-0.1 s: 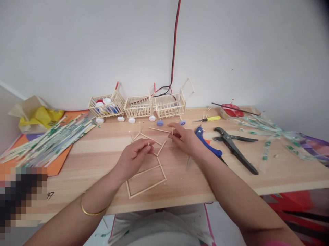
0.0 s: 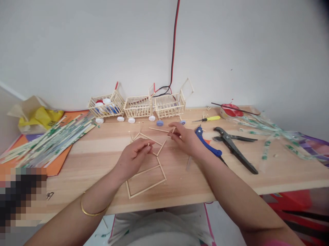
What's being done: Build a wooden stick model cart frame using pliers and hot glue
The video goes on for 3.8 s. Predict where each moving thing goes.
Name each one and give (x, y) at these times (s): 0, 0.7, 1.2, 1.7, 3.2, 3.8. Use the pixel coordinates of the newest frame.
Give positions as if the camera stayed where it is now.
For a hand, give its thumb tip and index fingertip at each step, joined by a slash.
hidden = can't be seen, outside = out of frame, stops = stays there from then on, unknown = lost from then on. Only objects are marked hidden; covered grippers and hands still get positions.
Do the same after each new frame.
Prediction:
short wooden stick: (150, 146) (149, 146) (152, 148) (150, 147) (141, 149) (140, 147)
short wooden stick: (173, 131) (174, 131) (170, 136) (167, 138) (150, 146) (147, 144)
right hand: (172, 135)/(168, 127) (174, 135)/(171, 136) (169, 139)/(166, 140) (167, 141)/(165, 144) (160, 152)/(158, 151) (209, 146)/(207, 138)

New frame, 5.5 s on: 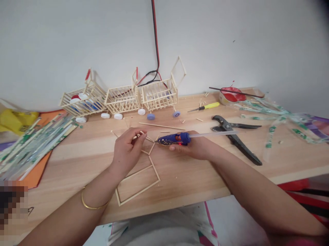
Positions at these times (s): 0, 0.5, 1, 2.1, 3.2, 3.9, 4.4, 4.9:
blue hot glue gun: (176, 139) (176, 139) (177, 138) (180, 134) (182, 132) (182, 133) (190, 126) (189, 128)
short wooden stick: (136, 137) (137, 138) (139, 138) (143, 139) (145, 139) stops
short wooden stick: (141, 134) (142, 134) (144, 135) (148, 134) (149, 133) stops
left hand: (144, 135)/(146, 133) (146, 136)/(148, 134) (148, 136)/(150, 134) (150, 137)/(153, 134) (152, 136)/(155, 133) (153, 137)/(155, 137) stops
right hand: (170, 149)/(166, 143) (170, 147)/(169, 143) (170, 147)/(167, 140) (172, 142)/(168, 135) (174, 139)/(171, 134) (174, 141)/(170, 135) (190, 134)/(192, 129) (194, 137)/(193, 126)

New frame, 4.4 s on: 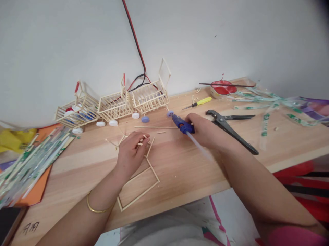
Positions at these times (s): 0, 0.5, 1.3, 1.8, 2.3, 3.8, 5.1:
right hand: (185, 132)/(186, 127) (189, 134)/(187, 124) (171, 131)/(169, 132) (152, 139)/(148, 136) (151, 140)/(149, 142) stops

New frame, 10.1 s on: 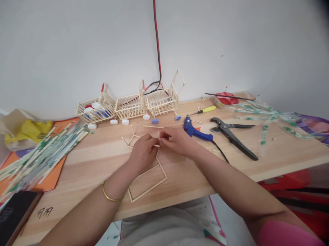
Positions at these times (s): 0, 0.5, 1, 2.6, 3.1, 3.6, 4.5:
rectangular wooden stick frame: (148, 182) (148, 182) (148, 182) (150, 192) (147, 138) (140, 135) (142, 132)
short wooden stick: (157, 146) (156, 145) (154, 143) hidden (94, 130) (101, 130) (103, 134)
right hand: (163, 140)/(162, 143) (162, 141)/(161, 141) (167, 138)/(162, 137) (169, 200)/(171, 198) (166, 156)/(165, 158) (152, 147)/(151, 150) (161, 138)/(167, 132)

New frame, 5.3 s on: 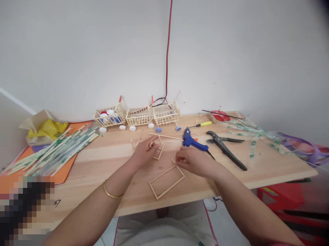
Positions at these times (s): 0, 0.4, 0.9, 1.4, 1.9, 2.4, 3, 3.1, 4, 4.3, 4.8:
short wooden stick: (151, 145) (152, 144) (155, 150) (156, 152) stops
left hand: (159, 145)/(159, 137) (159, 142)/(163, 139) (157, 147)/(162, 146) (155, 151)/(160, 151) stops
right hand: (179, 161)/(180, 164) (167, 145)/(163, 143) (165, 147)/(162, 149) stops

